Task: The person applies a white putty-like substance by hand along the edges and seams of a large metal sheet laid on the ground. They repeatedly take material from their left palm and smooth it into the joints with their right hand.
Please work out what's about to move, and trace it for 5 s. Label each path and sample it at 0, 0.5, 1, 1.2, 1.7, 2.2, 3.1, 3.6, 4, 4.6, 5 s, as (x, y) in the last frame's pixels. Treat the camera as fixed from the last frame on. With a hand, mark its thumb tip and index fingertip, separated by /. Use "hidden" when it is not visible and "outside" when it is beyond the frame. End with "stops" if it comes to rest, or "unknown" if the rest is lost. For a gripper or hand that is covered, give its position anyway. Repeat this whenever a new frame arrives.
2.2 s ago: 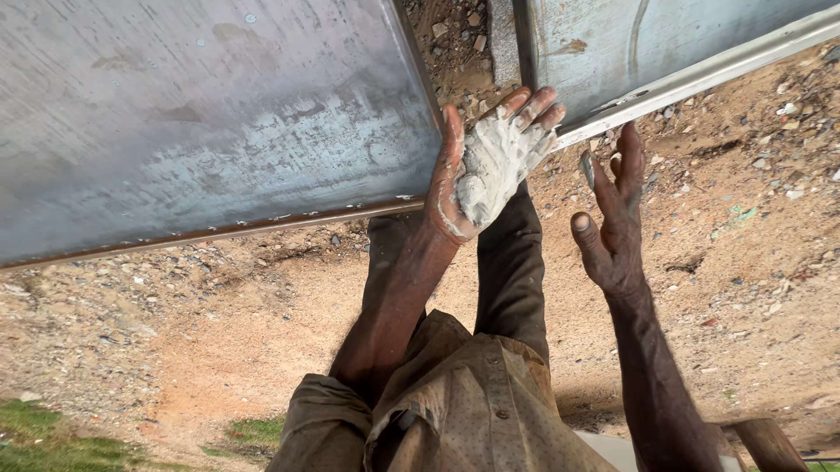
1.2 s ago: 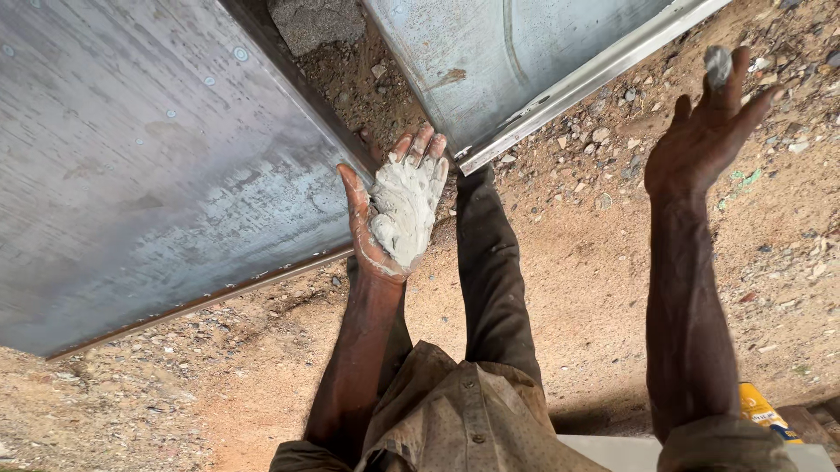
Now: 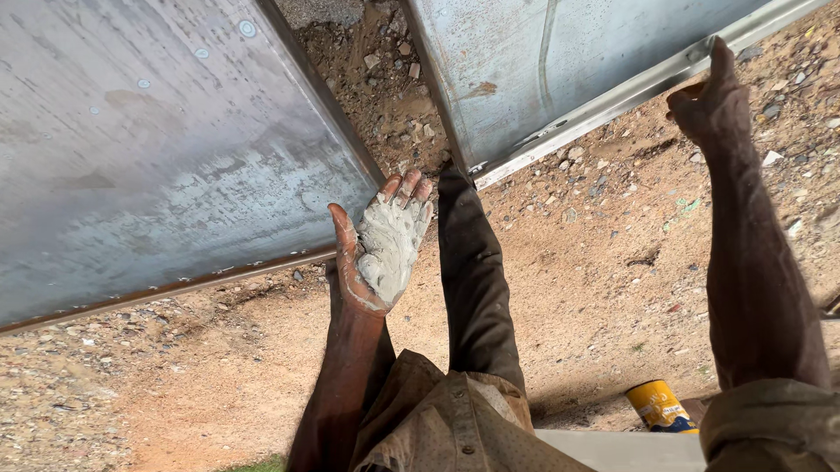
lump of white putty: (390, 244) (383, 246) (368, 249) (361, 251) (350, 233) (420, 252) (319, 283) (290, 282) (293, 287) (276, 292) (266, 292)
left hand: (327, 207)/(400, 174) (322, 209)/(391, 178) (307, 213)/(381, 179) (298, 211)/(374, 178) (281, 186)/(371, 156) (381, 202)/(406, 180) (261, 237)/(345, 219) (227, 242)/(316, 219) (229, 250)/(318, 224) (217, 252)/(299, 226) (205, 253)/(290, 227)
right hand: (679, 95)/(723, 41) (639, 123)/(689, 61) (572, 153)/(599, 117) (552, 167)/(575, 128) (501, 198)/(513, 154) (436, 308)/(427, 240) (623, 156)/(625, 125) (585, 155)/(576, 129) (588, 153)/(623, 101) (532, 181)/(564, 137) (518, 193)/(545, 154)

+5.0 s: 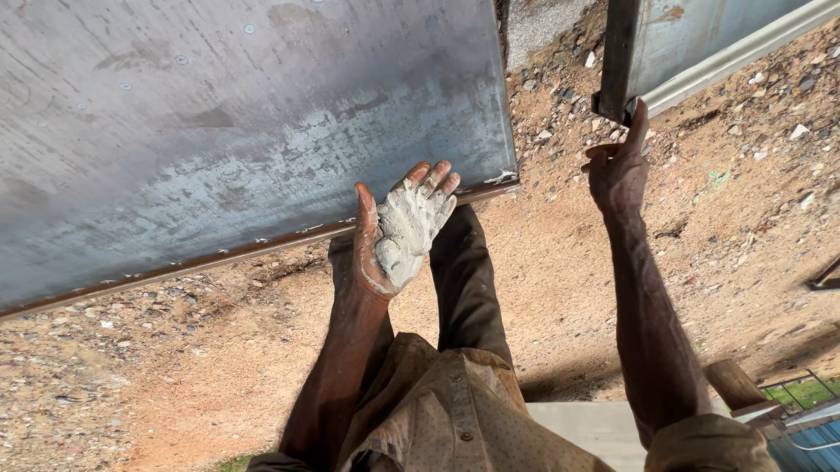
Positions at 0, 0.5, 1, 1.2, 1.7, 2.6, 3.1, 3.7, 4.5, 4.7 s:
lump of white putty: (408, 231) (406, 233) (441, 234) (455, 233) (497, 232) (515, 223) (513, 224) (500, 223) (449, 245) (440, 248)
left hand: (355, 187)/(427, 165) (354, 189)/(427, 166) (396, 187)/(460, 170) (414, 191)/(472, 176) (458, 185)/(511, 176) (477, 179)/(529, 170) (473, 182)/(526, 172) (459, 181)/(519, 168) (403, 199)/(471, 184) (394, 203)/(464, 185)
right hand: (609, 148)/(647, 106) (612, 160)/(633, 118) (786, 102)/outside (816, 81)/outside (835, 51)/outside outside (796, 36)/outside (731, 73)/(777, 30) (613, 137)/(629, 106) (602, 148)/(620, 110)

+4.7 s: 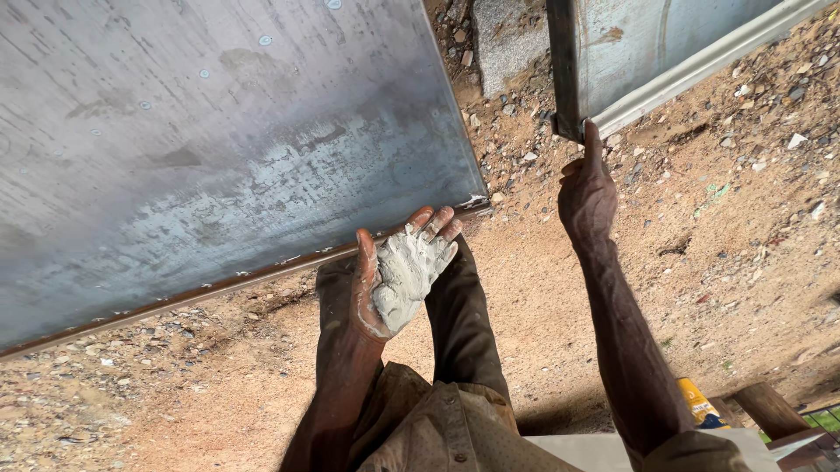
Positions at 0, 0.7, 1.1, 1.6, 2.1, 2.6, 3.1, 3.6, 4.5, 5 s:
lump of white putty: (407, 275) (300, 330) (338, 382) (378, 417) (297, 448) (320, 409) (356, 384) (355, 368) (351, 353) (349, 345)
left hand: (355, 232)/(431, 210) (209, 298)/(307, 247) (249, 366)/(345, 308) (298, 405)/(409, 352) (213, 424)/(338, 385) (266, 372)/(363, 349) (310, 347)/(372, 316) (311, 333)/(359, 309) unknown
right hand: (581, 166)/(594, 128) (519, 299)/(534, 264) (504, 331)/(515, 288) outside/(480, 432) outside (536, 452)/(508, 396) (506, 210)/(476, 176) (480, 189)/(449, 155) (475, 187)/(437, 161) (472, 208)/(431, 186)

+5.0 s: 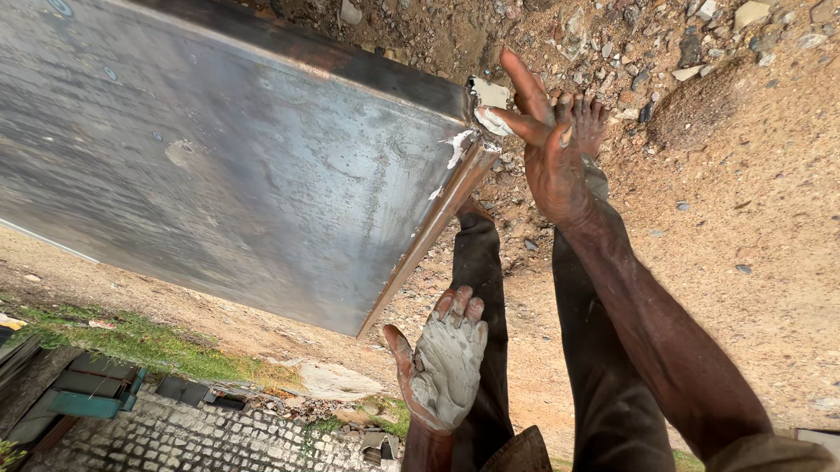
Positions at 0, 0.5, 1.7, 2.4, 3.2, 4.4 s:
lump of white putty: (448, 367) (450, 363) (449, 359) (456, 354) (460, 352) (468, 350)
left hand: (383, 330)/(451, 294) (386, 325)/(452, 289) (388, 324)/(452, 290) (394, 316)/(459, 284) (400, 312)/(465, 281) (410, 313)/(470, 284)
right hand: (564, 124)/(484, 126) (627, 116)/(536, 118) (554, 104)/(500, 70) (597, 158)/(508, 115) (560, 140)/(499, 103) (551, 127)/(492, 77)

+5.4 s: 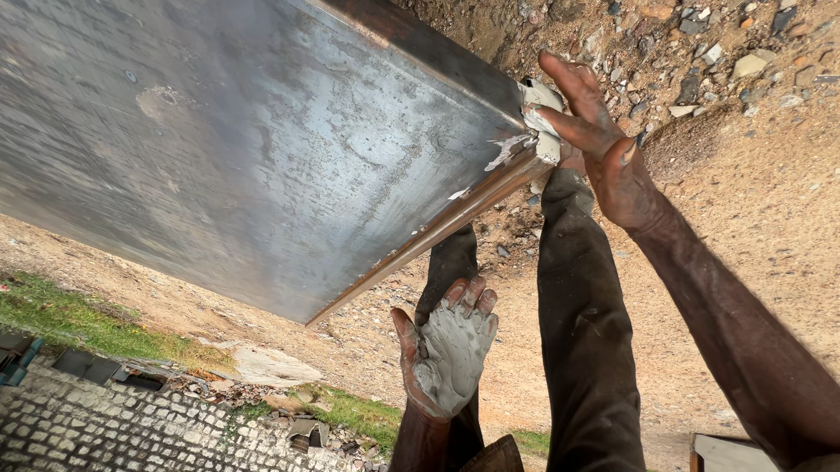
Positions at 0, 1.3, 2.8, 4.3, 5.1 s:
lump of white putty: (454, 354) (456, 352) (455, 354) (462, 317) (330, 337)
left hand: (395, 311)/(462, 286) (395, 310)/(464, 283) (395, 310)/(462, 285) (393, 303)/(447, 242) (267, 307)/(341, 276)
right hand: (624, 142)/(531, 115) (587, 189)/(534, 129) (647, 112)/(556, 91) (421, 439)/(421, 352) (750, 217)/(770, 91)

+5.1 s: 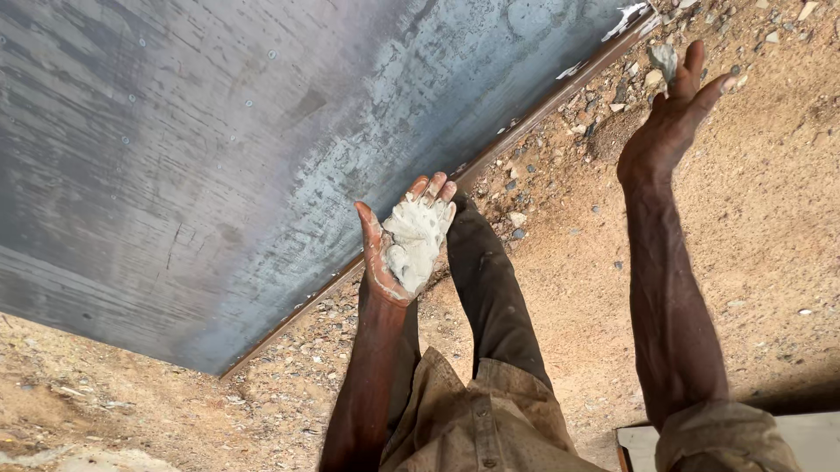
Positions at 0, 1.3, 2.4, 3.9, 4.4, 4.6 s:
lump of white putty: (415, 240) (363, 268) (360, 275) (378, 235) (430, 254) (432, 256)
left hand: (355, 205)/(428, 178) (309, 239)/(375, 215) (308, 249)/(371, 224) (319, 199)/(396, 176) (379, 211)/(456, 204) (375, 221)/(445, 196)
right hand: (730, 91)/(709, 46) (689, 47)/(695, 2) (661, 92)/(689, 29) (514, 189)/(527, 149) (435, 315)/(425, 261) (525, 313)/(476, 294)

